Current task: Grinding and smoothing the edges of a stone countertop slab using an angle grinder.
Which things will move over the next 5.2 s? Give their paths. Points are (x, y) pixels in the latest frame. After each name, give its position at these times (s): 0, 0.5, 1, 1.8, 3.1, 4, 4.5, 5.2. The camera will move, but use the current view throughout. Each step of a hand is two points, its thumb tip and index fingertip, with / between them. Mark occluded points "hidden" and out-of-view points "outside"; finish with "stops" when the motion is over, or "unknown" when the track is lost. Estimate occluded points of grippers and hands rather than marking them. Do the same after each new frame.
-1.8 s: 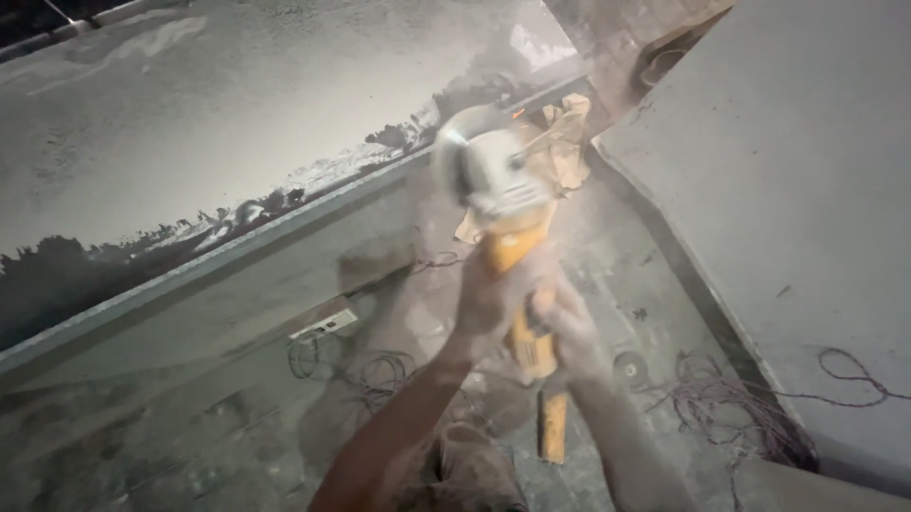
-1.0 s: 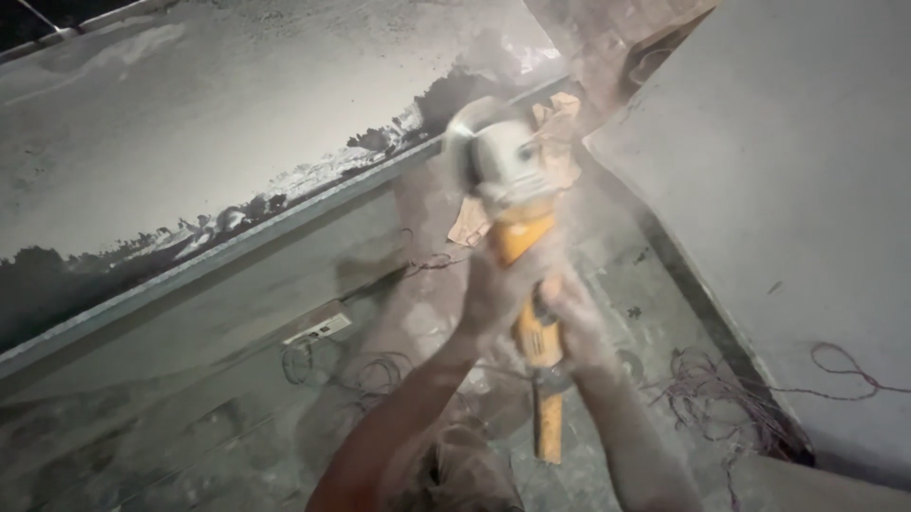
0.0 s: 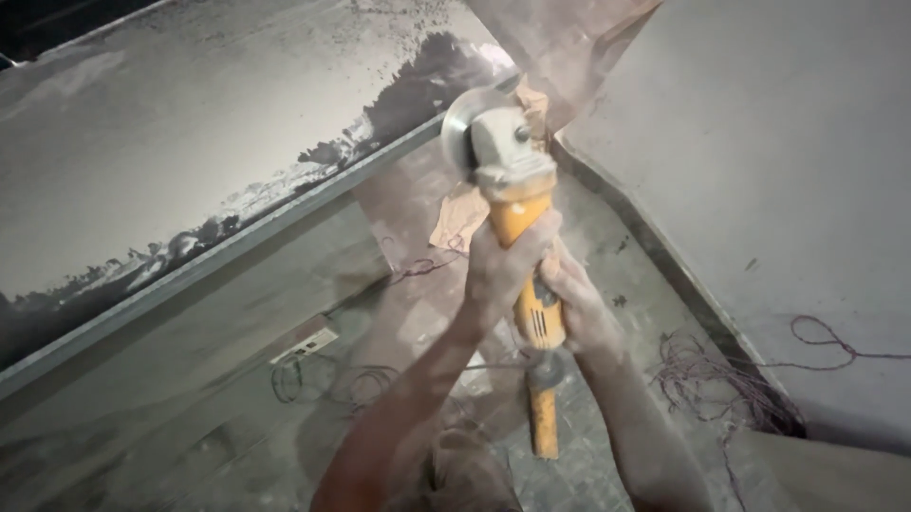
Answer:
yellow angle grinder with silver cutting disc: (521, 218) (535, 203) (512, 216) (423, 265) (452, 258) (394, 267) (513, 221) (488, 234)
left hand: (554, 216)/(552, 202) (559, 206)/(558, 203) (543, 219)/(544, 209) (453, 274)/(454, 259) (470, 274)/(464, 246) (412, 281)/(404, 256) (537, 230)/(529, 204) (506, 246)/(501, 226)
right hand: (552, 257)/(528, 213) (562, 243)/(535, 206) (544, 256)/(518, 213) (471, 317)/(450, 274) (485, 307)/(465, 286) (432, 314)/(417, 295) (536, 273)/(510, 227) (516, 274)/(491, 233)

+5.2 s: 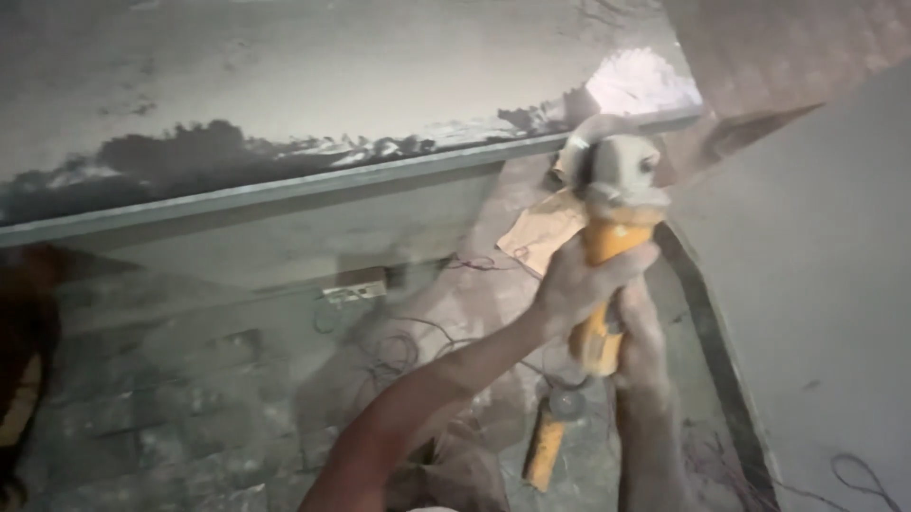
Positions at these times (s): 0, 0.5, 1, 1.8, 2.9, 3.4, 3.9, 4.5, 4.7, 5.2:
yellow angle grinder with silver cutting disc: (616, 242) (466, 273) (674, 239) (496, 272) (469, 372) (406, 461) outside outside outside (548, 459)
left hand: (638, 257)/(630, 240) (480, 288)/(482, 262) (692, 248)/(680, 240) (513, 284)/(514, 259) (415, 445)/(421, 412) (389, 497)/(391, 463) outside/(378, 507) outside outside (500, 498)/(488, 475)
right hand: (633, 287)/(611, 244) (491, 332)/(488, 278) (678, 277)/(657, 232) (515, 321)/(502, 285) (476, 382)/(459, 330) (432, 465)/(409, 434) outside/(381, 453) (405, 497)/(412, 457) (441, 502)/(444, 454) (514, 442)/(519, 426)

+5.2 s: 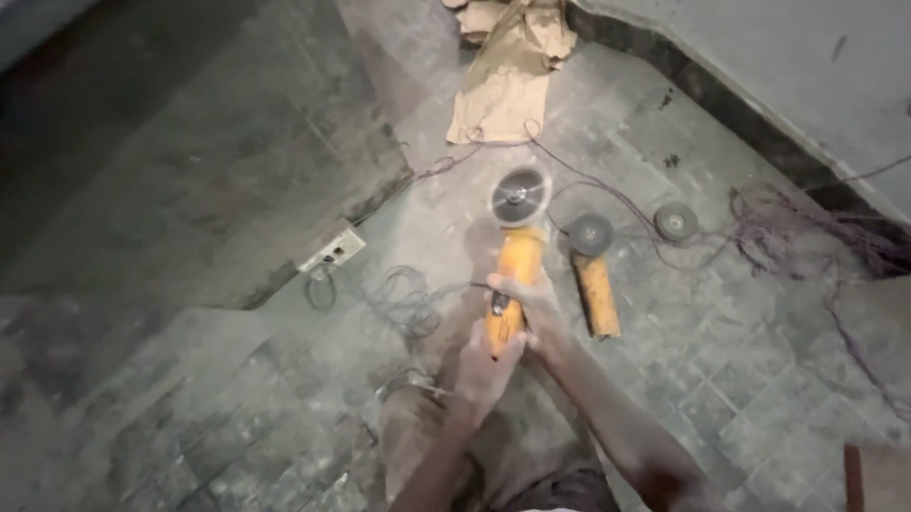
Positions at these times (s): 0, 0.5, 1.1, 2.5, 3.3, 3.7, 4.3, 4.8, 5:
yellow angle grinder with silver cutting disc: (515, 266) (525, 203) (579, 147) (592, 139) stops
yellow angle grinder with orange-backed sanding pad: (595, 277) (595, 277) (595, 277) (640, 286) outside (265, 417) (314, 274) (205, 102) (176, 113)
left hand: (521, 340)/(505, 330) (512, 313)/(481, 291) (437, 331)/(433, 324) (441, 365)/(427, 349) outside/(447, 455) (408, 476)/(367, 467) (429, 402)/(389, 373) (379, 292)/(386, 255) (339, 281)/(356, 261)
right hand: (498, 281)/(501, 266) (514, 229)/(504, 230) (574, 154)/(562, 161) (620, 308)/(647, 296) (352, 499)/(244, 423) (365, 371)/(321, 367) (382, 261)/(350, 254) (229, 217)/(204, 128) (302, 246)/(295, 200)

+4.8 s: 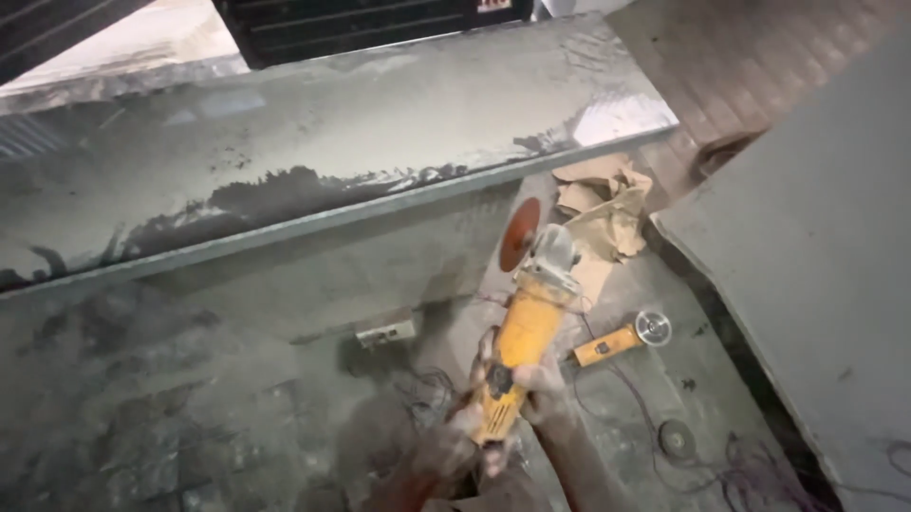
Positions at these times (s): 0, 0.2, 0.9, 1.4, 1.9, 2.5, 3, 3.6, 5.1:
yellow angle grinder with orange-backed sanding pad: (530, 324) (511, 317) (437, 313) (541, 297) (517, 317) (569, 301) (721, 249) (748, 255) (637, 280)
left hand: (494, 397)/(499, 374) (478, 380)/(484, 371) (458, 338)/(454, 313) (560, 316)/(551, 283) (550, 335)/(544, 303) (599, 315)/(586, 288) (742, 264)/(712, 248) (777, 268)/(747, 249) unknown
right hand: (511, 362)/(501, 312) (491, 365)/(487, 334) (463, 355)/(454, 286) (561, 338)/(536, 307) (548, 362)/(531, 318) (603, 339)/(581, 303) (739, 284)/(698, 251) (773, 288)/(732, 256) (639, 326)/(616, 287)

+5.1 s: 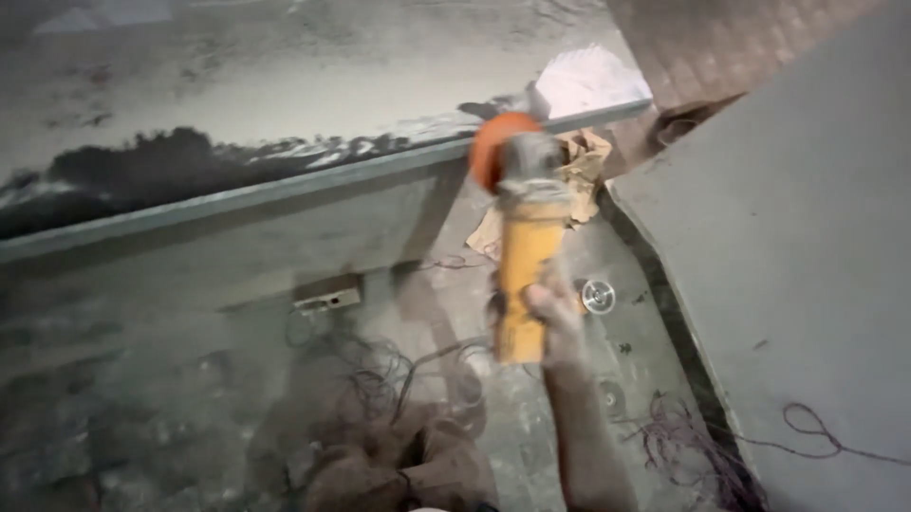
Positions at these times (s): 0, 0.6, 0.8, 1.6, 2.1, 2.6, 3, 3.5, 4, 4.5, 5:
yellow angle grinder with orange-backed sanding pad: (528, 245) (275, 320) (321, 306) (280, 330) (340, 315) (257, 365) (485, 295) (421, 315) (631, 252) (693, 232) (663, 234)
right hand: (527, 293)/(513, 251) (302, 383)/(299, 299) (327, 373)/(322, 313) (295, 399)/(294, 343) (356, 387)/(353, 332) (293, 428)/(297, 337) (490, 346)/(481, 298) (446, 372)/(437, 311) (642, 294)/(620, 257) (705, 260)/(676, 217) (673, 275)/(648, 235)

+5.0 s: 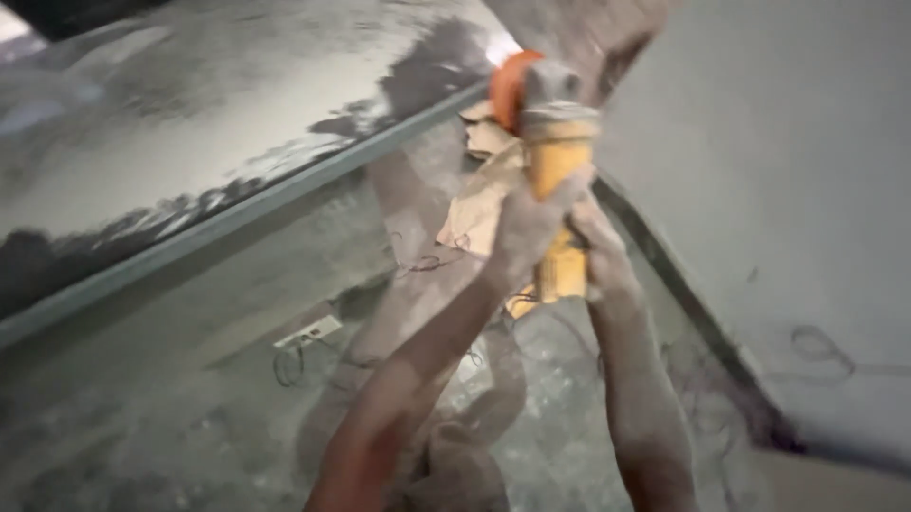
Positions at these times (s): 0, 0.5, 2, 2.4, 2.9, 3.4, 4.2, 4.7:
yellow angle grinder with orange-backed sanding pad: (559, 175) (291, 314) outside outside outside outside outside outside
left hand: (573, 180)/(567, 171) (284, 341)/(294, 296) outside outside outside outside outside outside
right hand: (575, 213)/(552, 180) (330, 356)/(320, 312) outside outside outside outside outside outside/(18, 508)

